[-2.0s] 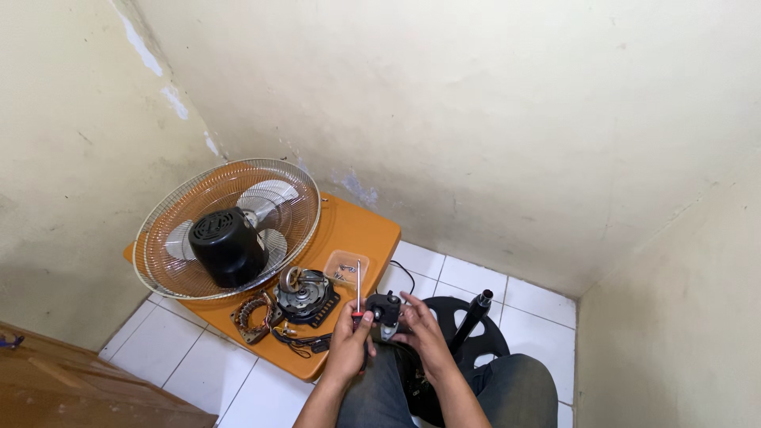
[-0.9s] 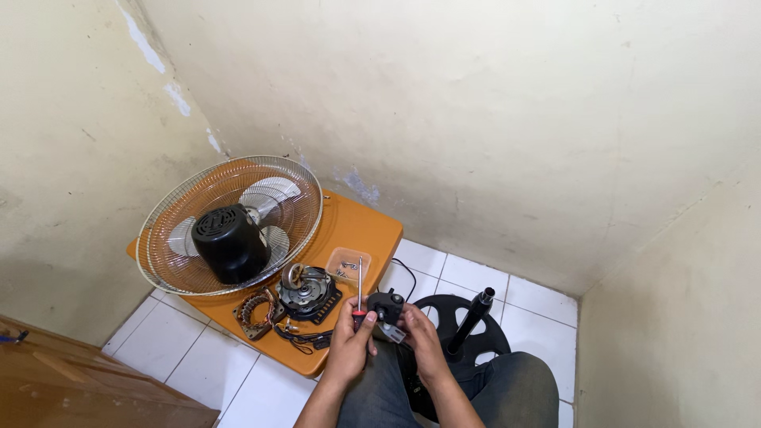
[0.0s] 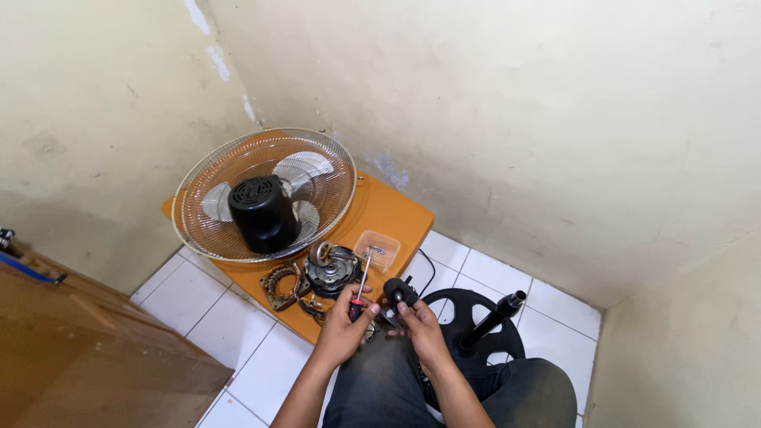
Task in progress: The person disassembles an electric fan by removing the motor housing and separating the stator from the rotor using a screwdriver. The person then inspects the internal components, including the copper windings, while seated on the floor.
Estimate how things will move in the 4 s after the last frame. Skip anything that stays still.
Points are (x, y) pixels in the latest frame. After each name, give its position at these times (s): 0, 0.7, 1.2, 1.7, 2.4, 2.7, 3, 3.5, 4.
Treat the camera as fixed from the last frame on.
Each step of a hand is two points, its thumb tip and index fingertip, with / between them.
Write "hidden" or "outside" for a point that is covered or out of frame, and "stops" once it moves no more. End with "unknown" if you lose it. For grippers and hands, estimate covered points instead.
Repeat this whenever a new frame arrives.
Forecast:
red and black screwdriver: (358, 295) (370, 297) (387, 302) (386, 305) (337, 307) (349, 317) (341, 314) (344, 308) (341, 253)
black oscillation gearbox: (397, 298) (416, 291) (431, 295) (424, 298) (403, 302) (398, 304) (402, 303) (406, 287) (390, 275)
left hand: (377, 306)/(370, 291) (394, 312)/(383, 291) (418, 319)/(403, 297) (414, 322)/(401, 302) (351, 308)/(348, 299) (358, 325)/(355, 313) (351, 314)/(351, 306) (355, 311)/(352, 298) (337, 265)/(337, 252)
right hand: (402, 303)/(392, 298) (419, 301)/(407, 292) (435, 304)/(424, 297) (430, 307)/(422, 299) (410, 305)/(401, 300) (401, 309)/(398, 300) (408, 308)/(400, 298) (409, 291)/(400, 287) (391, 279)/(389, 275)

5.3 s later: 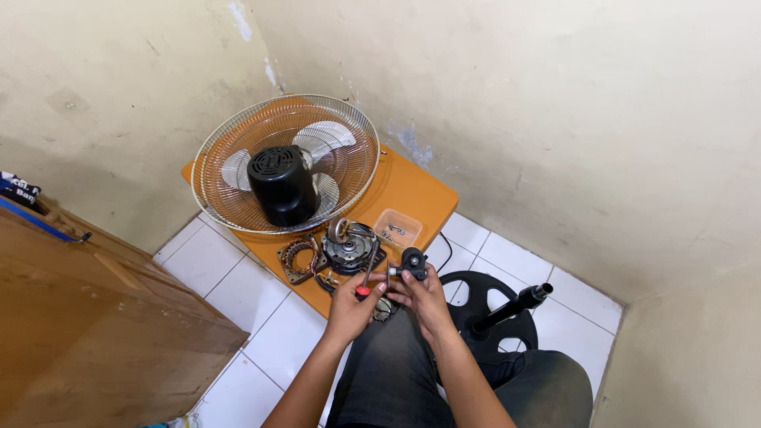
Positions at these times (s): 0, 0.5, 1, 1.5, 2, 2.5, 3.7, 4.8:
red and black screwdriver: (365, 283) (352, 271) (370, 235) (370, 231) (369, 234) (366, 230) (320, 280) (288, 280)
black oscillation gearbox: (411, 264) (415, 263) (415, 266) (417, 264) (417, 261) (413, 264) (420, 263) (389, 228)
motor rotor with shaft: (340, 229) (340, 229) (340, 229) (341, 226) (342, 227) (352, 226) (350, 268) (311, 258)
left hand: (384, 286)/(386, 277) (359, 273)/(361, 267) (355, 246)/(364, 228) (351, 239)/(355, 236) (347, 241)/(353, 240) (351, 242)/(359, 231) (322, 258)/(327, 256) (286, 255)/(287, 252)
right hand: (407, 272)/(408, 264) (416, 265)/(407, 268) (416, 268)/(407, 265) (418, 267)/(411, 262) (415, 267)/(414, 263) (409, 270)/(408, 265) (415, 266)/(416, 272) (392, 240)/(405, 220)

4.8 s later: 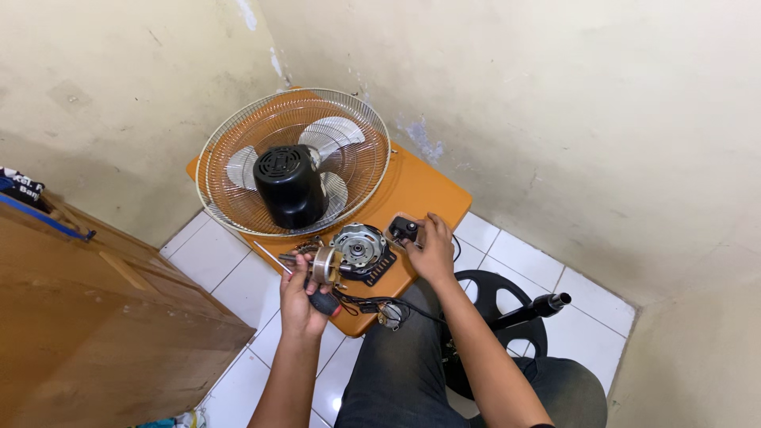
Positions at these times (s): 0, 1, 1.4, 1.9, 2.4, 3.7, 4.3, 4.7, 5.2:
red and black screwdriver: (300, 284) (292, 290) (287, 289) (287, 295) (340, 295) (470, 333) (470, 332) (465, 329) (473, 344)
motor rotor with shaft: (325, 265) (319, 271) (313, 272) (315, 276) (372, 287) (510, 350) (517, 352) (510, 351) (518, 356)
silver motor end cover: (359, 247) (359, 247) (353, 246) (363, 245) (511, 320) (592, 406) (605, 411) (601, 408) (614, 417)
left hand: (297, 259)/(298, 256) (289, 265)/(290, 262) (284, 264)/(284, 262) (282, 268)/(282, 263) (340, 271)/(341, 266) (500, 341)/(495, 331) (504, 344)/(497, 333) (502, 344)/(489, 334) (506, 354)/(505, 338)
right hand: (406, 242)/(419, 222) (362, 269)/(363, 264) (363, 256)/(363, 253) (386, 238)/(378, 241) (528, 268)/(481, 279) (566, 336)/(508, 306) (565, 349)/(518, 308) stops

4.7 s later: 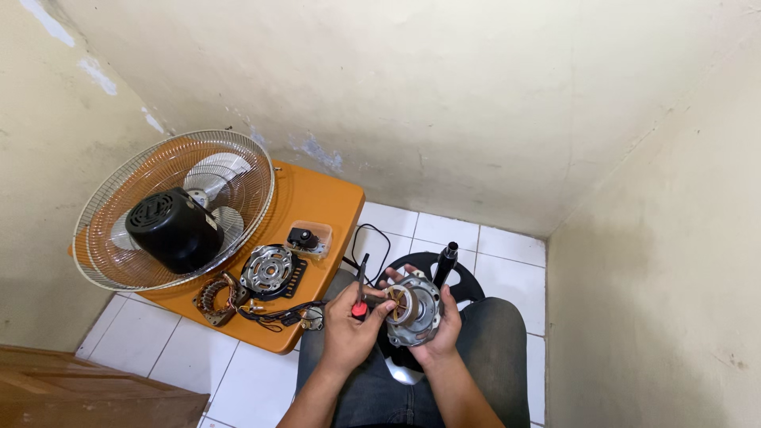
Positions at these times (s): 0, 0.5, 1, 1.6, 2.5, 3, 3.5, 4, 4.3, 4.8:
red and black screwdriver: (359, 301) (365, 310) (368, 304) (364, 303) (351, 310) (340, 317) (288, 323) (212, 323) (228, 298) (220, 321)
motor rotor with shaft: (400, 304) (403, 305) (393, 304) (385, 303) (374, 306) (364, 310) (351, 314) (325, 304) stops
silver motor end cover: (415, 311) (413, 313) (400, 309) (392, 306) (381, 310) (372, 314) (353, 319) (327, 311) stops
left hand: (393, 301)/(381, 298) (395, 308)/(391, 295) (387, 305)/(387, 279) (389, 304)/(374, 291) (366, 307)/(371, 285) (360, 315)/(367, 285) (314, 318)/(310, 303) (221, 322)/(211, 300) (235, 311)/(226, 293) (233, 317)/(220, 313)
right hand: (449, 284)/(405, 268) (447, 283)/(402, 269) (431, 286)/(386, 281) (408, 296)/(382, 288) (397, 301)/(372, 289) (383, 301)/(367, 296) (366, 307)/(346, 298) (341, 293)/(317, 295) stops

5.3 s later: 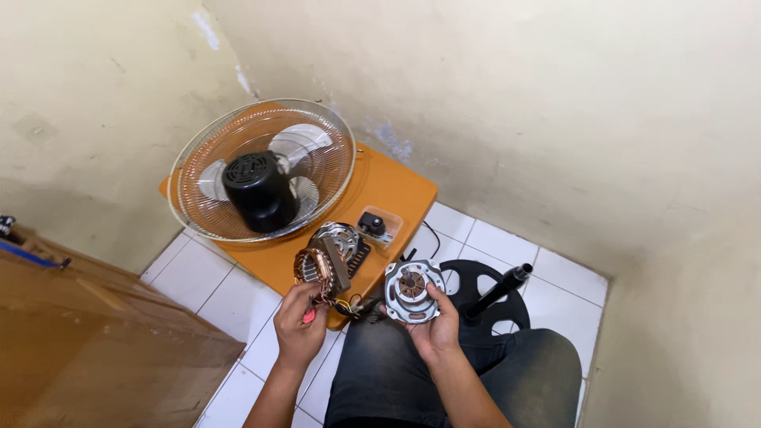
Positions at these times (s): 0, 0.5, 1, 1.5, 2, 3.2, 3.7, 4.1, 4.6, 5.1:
red and black screwdriver: (312, 311) (381, 335) (420, 343) (415, 335) (398, 346) (436, 342) (433, 341) (452, 339) (433, 363) (417, 312)
motor rotor with shaft: (411, 285) (443, 291) (434, 297) (444, 300) (453, 303) (430, 296) (432, 294) (441, 291) (455, 298) (460, 298)
silver motor end cover: (413, 294) (450, 299) (462, 307) (465, 306) (460, 310) (464, 309) (463, 304) (446, 310) (430, 303) (434, 299)
stator with copper windings: (321, 267) (408, 287) (444, 301) (440, 297) (430, 301) (449, 302) (448, 300) (455, 296) (458, 299) (461, 299)
left hand: (326, 301)/(321, 290) (389, 324)/(404, 306) (424, 335)/(439, 318) (430, 332)/(434, 314) (419, 335)/(425, 319) (449, 338)/(449, 315) (444, 334)/(450, 311) (443, 333)/(459, 316) (446, 352)/(467, 340) (447, 320)/(435, 293)
right hand: (430, 286)/(409, 274) (460, 296)/(451, 285) (489, 307)/(457, 300) (482, 303)/(456, 294) (477, 303)/(449, 292) (478, 317)/(454, 300) (476, 312)/(460, 293) (500, 320)/(448, 301) (479, 314)/(455, 297) (485, 315)/(462, 295)

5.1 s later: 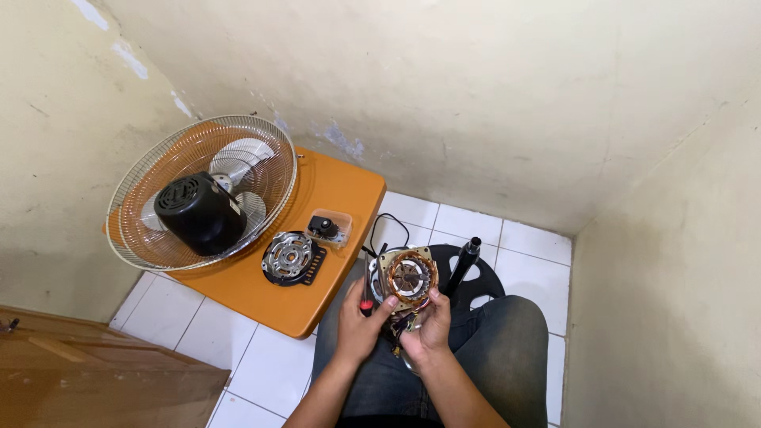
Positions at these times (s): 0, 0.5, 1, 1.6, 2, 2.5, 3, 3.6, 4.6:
red and black screwdriver: (366, 298) (367, 292) (358, 306) (326, 319) (314, 319) (305, 328) (305, 325) (300, 333) (309, 328)
motor rotor with shaft: (407, 277) (407, 276) (401, 287) (367, 303) (356, 298) (344, 307) (340, 304) (335, 310) (346, 300)
silver motor end cover: (383, 283) (387, 281) (382, 271) (361, 273) (356, 276) (324, 309) (320, 308) (330, 293) (344, 311)
stator with copper windings: (408, 278) (407, 276) (400, 287) (366, 300) (356, 298) (344, 308) (340, 304) (335, 311) (346, 302)
left hand: (394, 300)/(382, 277) (384, 285)/(383, 269) (385, 312)/(365, 271) (352, 323)/(336, 281) (330, 313)/(326, 286) (321, 317)/(316, 298) (316, 315)/(311, 299) (311, 324)/(306, 307) (325, 312)/(318, 296)
right hand: (433, 289)/(411, 274) (421, 292)/(416, 271) (427, 285)/(412, 265) (388, 303)/(387, 281) (377, 300)/(377, 275) (359, 307)/(357, 299) (353, 302)/(356, 295) (342, 311)/(349, 294) (357, 300)/(364, 273)

